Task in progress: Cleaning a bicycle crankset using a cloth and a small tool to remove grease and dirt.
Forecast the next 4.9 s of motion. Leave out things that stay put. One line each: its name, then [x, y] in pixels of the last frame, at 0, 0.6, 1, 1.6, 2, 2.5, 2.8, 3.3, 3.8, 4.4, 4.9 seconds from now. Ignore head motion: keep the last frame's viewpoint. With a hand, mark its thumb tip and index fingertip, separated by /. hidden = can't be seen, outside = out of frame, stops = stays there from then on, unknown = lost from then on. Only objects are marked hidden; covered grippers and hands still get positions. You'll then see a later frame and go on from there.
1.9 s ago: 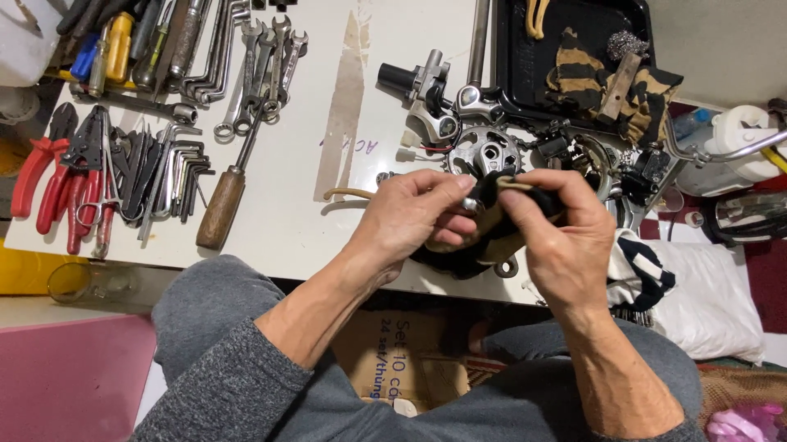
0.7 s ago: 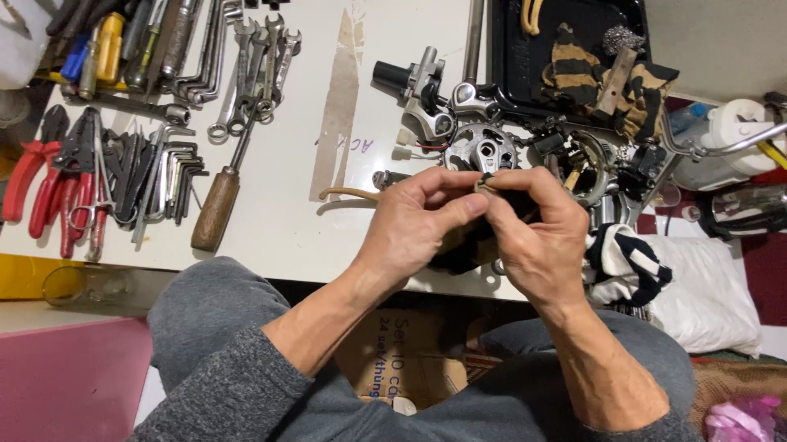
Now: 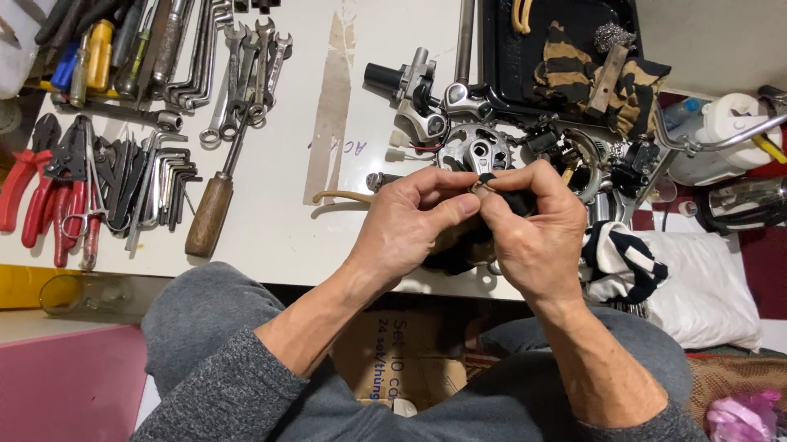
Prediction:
black and tan striped cloth: [470, 239] [486, 233] [482, 230] [478, 233] [461, 242] [460, 250] [469, 237] [474, 238] [462, 246] [469, 242] [462, 256]
small silver metal fitting: [476, 188] [480, 200] [471, 198] [471, 197] [465, 206] [457, 218] hidden hidden hidden hidden hidden
left hand: [476, 199]/[473, 177] [465, 195]/[471, 180] [470, 196]/[470, 190] [464, 199]/[469, 180] [459, 210]/[468, 198] [458, 203]/[463, 196] [456, 195]/[464, 183] [459, 195]/[469, 182] [465, 196]/[471, 187] [469, 197]/[476, 189] [466, 206]/[471, 204]
right hand: [486, 190]/[493, 183] [500, 188]/[522, 176] [491, 189]/[502, 166] [481, 191]/[484, 176] [481, 200]/[470, 198] [470, 202]/[461, 206] [469, 201]/[479, 172] [468, 208]/[470, 199] [483, 193]/[477, 188] [484, 195]/[484, 189] [479, 202]/[474, 203]

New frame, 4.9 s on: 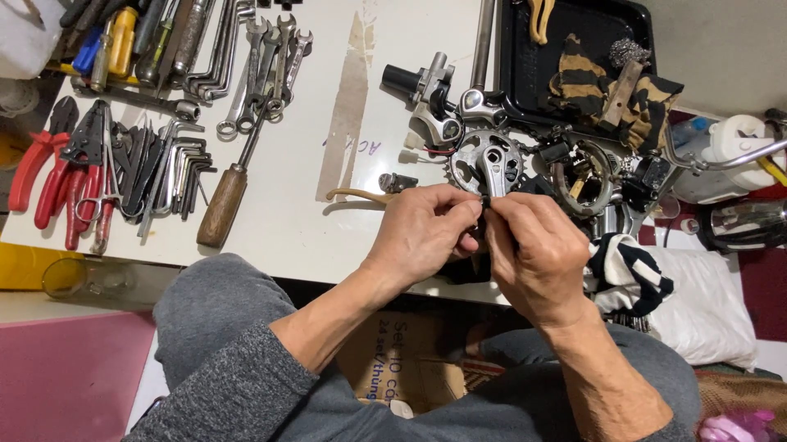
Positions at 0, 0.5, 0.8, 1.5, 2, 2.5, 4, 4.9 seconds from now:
black and tan striped cloth: [473, 258] [474, 246] [470, 255] [483, 248] [476, 247] [483, 231] [484, 242] [478, 247]
small silver metal fitting: hidden hidden hidden hidden hidden [466, 203] [482, 206] [481, 204]
left hand: [480, 208]/[484, 208] [477, 207]/[477, 206] [476, 218]/[475, 217] [474, 204]/[484, 206] [473, 211]/[487, 209] [464, 186]/[472, 192] [479, 197]/[482, 189] [480, 196]/[482, 192]
right hand: [493, 206]/[488, 206] [484, 211]/[484, 197] [482, 222]/[480, 206] [487, 209]/[491, 200] [487, 213]/[487, 205] [501, 199]/[508, 179] [496, 197]/[504, 192] [495, 202]/[495, 197]

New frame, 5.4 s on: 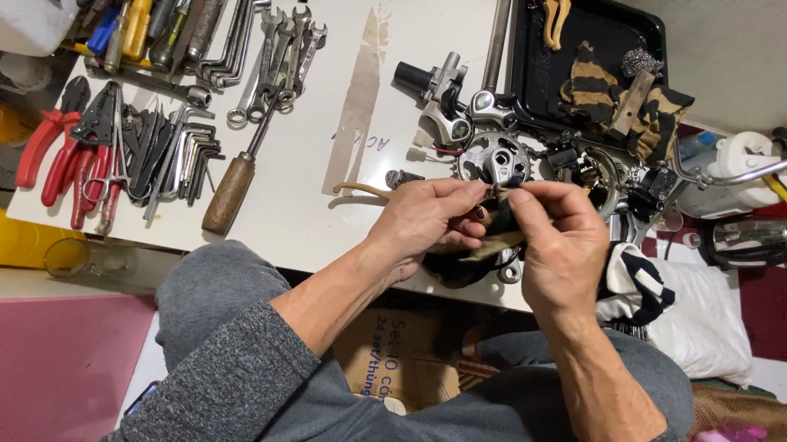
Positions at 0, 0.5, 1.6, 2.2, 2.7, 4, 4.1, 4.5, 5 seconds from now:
left hand: [481, 183]/[488, 193] [478, 189]/[483, 196] [481, 204]/[485, 208] [480, 181]/[484, 181] [480, 191]/[485, 189] [476, 179]/[484, 181] [474, 180]/[486, 178] [490, 205]/[492, 186] [491, 224]/[494, 186]
right hand: [515, 194]/[523, 185] [491, 206]/[487, 200] [496, 208]/[490, 209] [522, 192]/[529, 179] [498, 196]/[497, 191] [503, 204]/[502, 195] [517, 200]/[518, 189] [498, 198]/[499, 191] [506, 217]/[497, 209]

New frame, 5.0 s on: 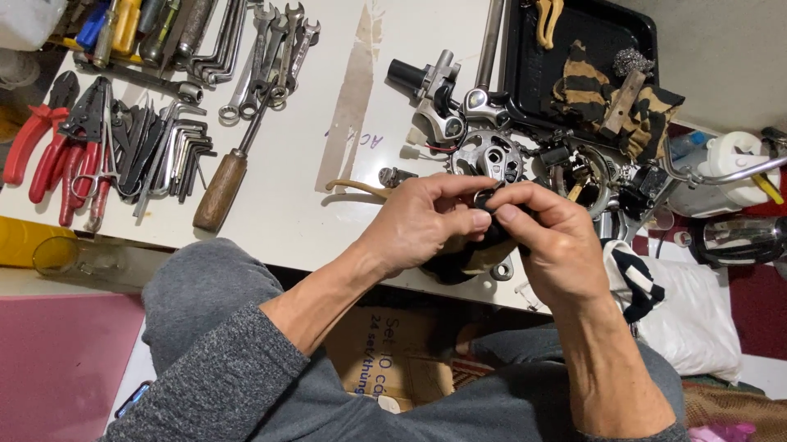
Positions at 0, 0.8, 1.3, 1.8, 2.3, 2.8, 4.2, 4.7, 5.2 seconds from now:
black and tan striped cloth: [484, 247] [482, 235] [496, 236] [483, 225] [499, 226] [494, 228] [491, 250] stops
small silver metal fitting: [483, 199] [485, 201] [486, 203] hidden hidden hidden [495, 220] [483, 204] [488, 206]
left hand: [482, 221]/[485, 183] [485, 216]/[487, 174] [484, 217]/[486, 190] [478, 208]/[492, 171] [487, 217]/[488, 189] [485, 221]/[487, 197] [492, 228]/[502, 203] [477, 216]/[480, 189] [478, 213]/[481, 191]
right hand: [497, 213]/[488, 205] [505, 192]/[509, 184] [521, 189]/[529, 191] [495, 195]/[496, 182] [525, 176]/[529, 173] [511, 179]/[512, 172] [506, 191]/[508, 188] [507, 202]/[509, 199] [512, 204]/[517, 202]

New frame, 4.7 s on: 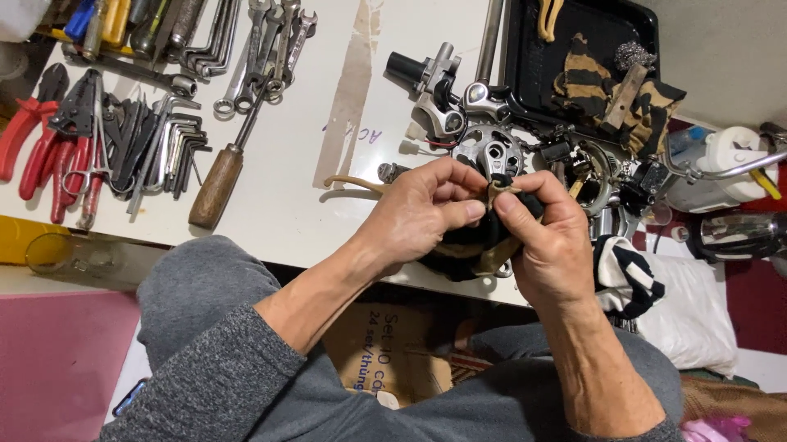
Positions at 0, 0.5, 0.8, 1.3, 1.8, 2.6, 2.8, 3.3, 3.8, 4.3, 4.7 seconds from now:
black and tan striped cloth: [486, 238] [489, 241] [487, 244] [489, 245] [490, 241] [472, 237] [466, 236] [470, 231] [499, 213] [505, 233] [504, 233]
small silver metal fitting: [484, 198] [490, 200] [490, 199] [492, 198] [494, 197] [476, 179] [479, 176] [461, 171] [479, 188] [499, 209] [497, 204]
left hand: [478, 210]/[482, 182] [480, 207]/[482, 184] [485, 221]/[488, 199] [485, 221]/[490, 201] [486, 209]/[487, 186] [483, 179]/[481, 180] [474, 182]/[479, 180] [456, 152]/[473, 168] [469, 189]/[481, 177] [488, 216]/[508, 207] [492, 210]/[508, 201]
right hand: [509, 196]/[511, 193] [514, 198]/[518, 196] [509, 191]/[511, 187] [507, 196]/[510, 193] [511, 190]/[516, 182] [484, 199]/[495, 186] [474, 204]/[486, 189] [491, 198]/[503, 182] [526, 185]/[531, 168] [522, 178]/[527, 173] [518, 185]/[521, 179]

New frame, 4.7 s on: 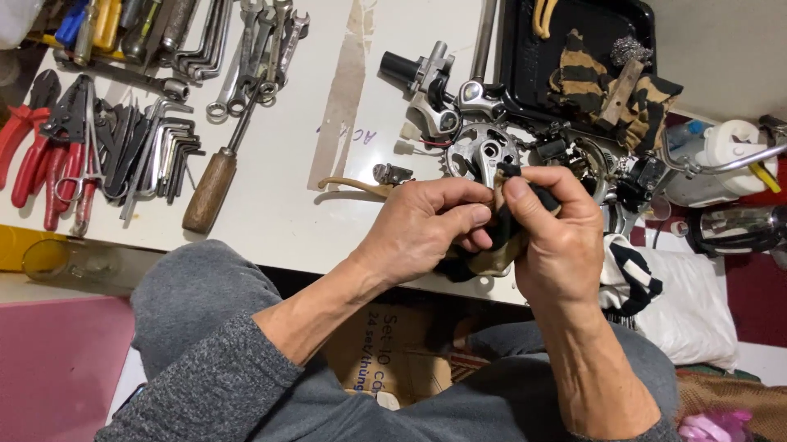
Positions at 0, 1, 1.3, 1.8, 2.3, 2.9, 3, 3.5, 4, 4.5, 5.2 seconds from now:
black and tan striped cloth: [499, 233] [498, 231] [493, 238] [485, 237] [489, 242] [489, 246] stops
left hand: [486, 211]/[502, 201] [473, 194]/[484, 185] [481, 195]/[493, 191] [480, 193]/[490, 191] [486, 205]/[501, 204] [485, 213]/[495, 188] [484, 216]/[498, 190] stops
right hand: [512, 185]/[515, 178] [525, 182]/[526, 177] [508, 191]/[518, 185] [503, 193]/[511, 185] [503, 193]/[515, 179] [492, 205]/[506, 187] [491, 202]/[501, 187] [496, 200]/[502, 190] [488, 203]/[496, 194] [481, 208]/[488, 198] [494, 204]/[495, 199]

